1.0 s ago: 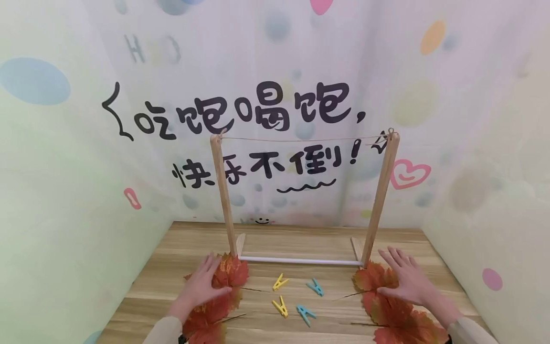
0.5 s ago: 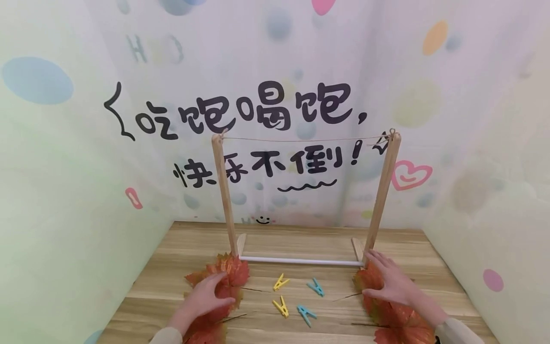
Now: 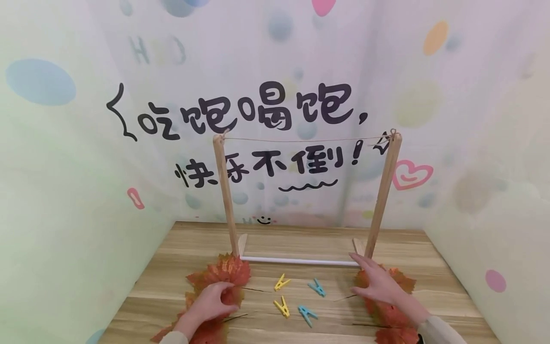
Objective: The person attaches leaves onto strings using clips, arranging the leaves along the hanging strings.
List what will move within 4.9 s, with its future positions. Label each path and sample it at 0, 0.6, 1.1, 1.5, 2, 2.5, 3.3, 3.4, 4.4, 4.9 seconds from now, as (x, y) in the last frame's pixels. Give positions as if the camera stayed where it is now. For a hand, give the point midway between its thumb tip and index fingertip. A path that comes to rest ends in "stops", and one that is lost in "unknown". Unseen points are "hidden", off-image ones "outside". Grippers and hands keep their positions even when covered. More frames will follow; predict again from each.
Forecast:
red-orange maple leaf: (206, 332) (206, 332) (203, 332) (203, 331) (203, 330) (205, 326) (208, 316) (208, 314) (214, 295) (225, 280)
blue clothespin: (307, 314) (307, 314) (307, 314) (307, 314) (307, 314) (307, 314) (307, 314) (307, 314) (305, 317) (311, 301)
left hand: (236, 296) (237, 304) (238, 315) (238, 317) (237, 314) (235, 306) (234, 292) (235, 291) (242, 268) (248, 248)
right hand: (349, 270) (331, 274) (318, 279) (310, 285) (303, 289) (299, 292) (301, 311) (302, 313) (308, 318) (312, 301)

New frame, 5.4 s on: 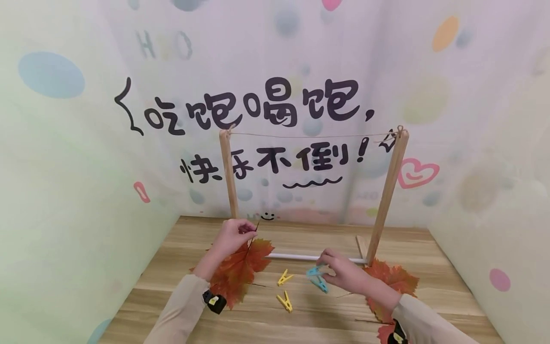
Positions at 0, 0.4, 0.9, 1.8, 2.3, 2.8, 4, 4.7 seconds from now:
red-orange maple leaf: (242, 261) (249, 247) (255, 229) (261, 215) (261, 200) (262, 197) (261, 192) (259, 191)
blue clothespin: (315, 272) (315, 249) (312, 226) (304, 196) (295, 186) (294, 176) (279, 144) (271, 135)
left hand: (256, 232) (259, 221) (263, 204) (267, 187) (265, 171) (262, 162) (260, 156) (258, 156)
right hand: (318, 272) (317, 248) (318, 226) (310, 196) (299, 186) (295, 174) (282, 142) (275, 134)

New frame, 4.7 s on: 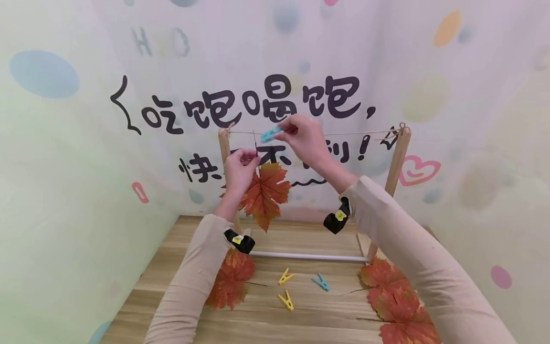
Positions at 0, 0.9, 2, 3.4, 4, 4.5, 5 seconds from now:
left hand: (258, 155) (259, 154) (258, 154) (256, 162) (256, 181) (254, 204) (250, 227)
right hand: (275, 132) (270, 124) (265, 128) (300, 163) (313, 190) (320, 208) (317, 229)

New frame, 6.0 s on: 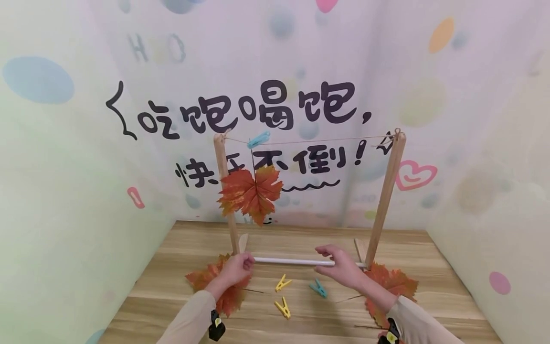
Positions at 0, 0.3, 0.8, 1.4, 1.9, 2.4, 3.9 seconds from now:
left hand: (253, 268) (253, 281) (250, 291) (248, 291) (248, 285) (245, 277) (245, 263)
right hand: (313, 258) (313, 262) (311, 270) (308, 277) (297, 288) (289, 292) (281, 306)

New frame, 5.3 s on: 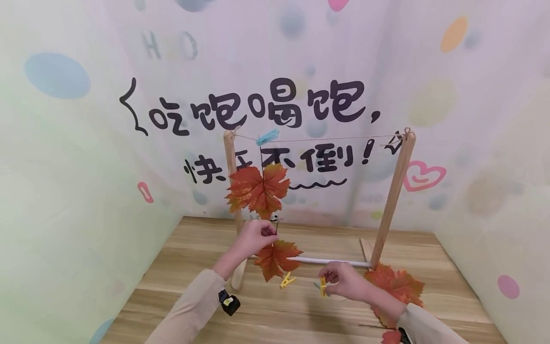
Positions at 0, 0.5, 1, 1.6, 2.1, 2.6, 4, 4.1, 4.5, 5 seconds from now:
red-orange maple leaf: (273, 258) (285, 245) (292, 232) (292, 220) (291, 211) (292, 206) (294, 198) stops
yellow clothespin: (323, 285) (327, 255) (332, 235) (331, 217) (332, 199) (333, 181) (309, 137) (308, 136) (305, 135) (303, 136)
left hand: (277, 237) (286, 222) (290, 210) (290, 195) (292, 180) (292, 174) (295, 167) stops
right hand: (319, 283) (328, 256) (333, 235) (334, 217) (336, 199) (338, 181) (314, 136) (314, 134) (311, 132) (309, 131)

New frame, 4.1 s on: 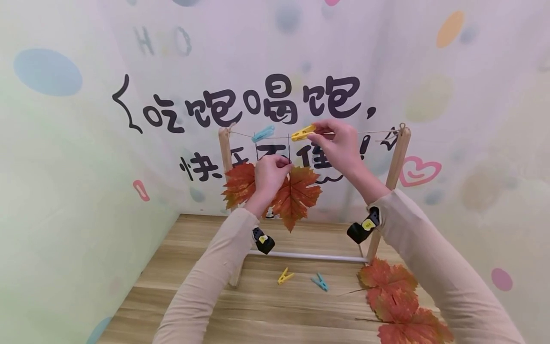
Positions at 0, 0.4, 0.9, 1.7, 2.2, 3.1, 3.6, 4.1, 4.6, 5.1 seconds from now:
left hand: (291, 164) (291, 163) (291, 163) (291, 163) (291, 162) (290, 162) (290, 162) (284, 161) (288, 175) (295, 195)
right hand: (309, 131) (306, 129) (304, 128) (302, 129) (305, 125) (300, 127) (304, 126) (311, 134) (324, 160) (342, 194)

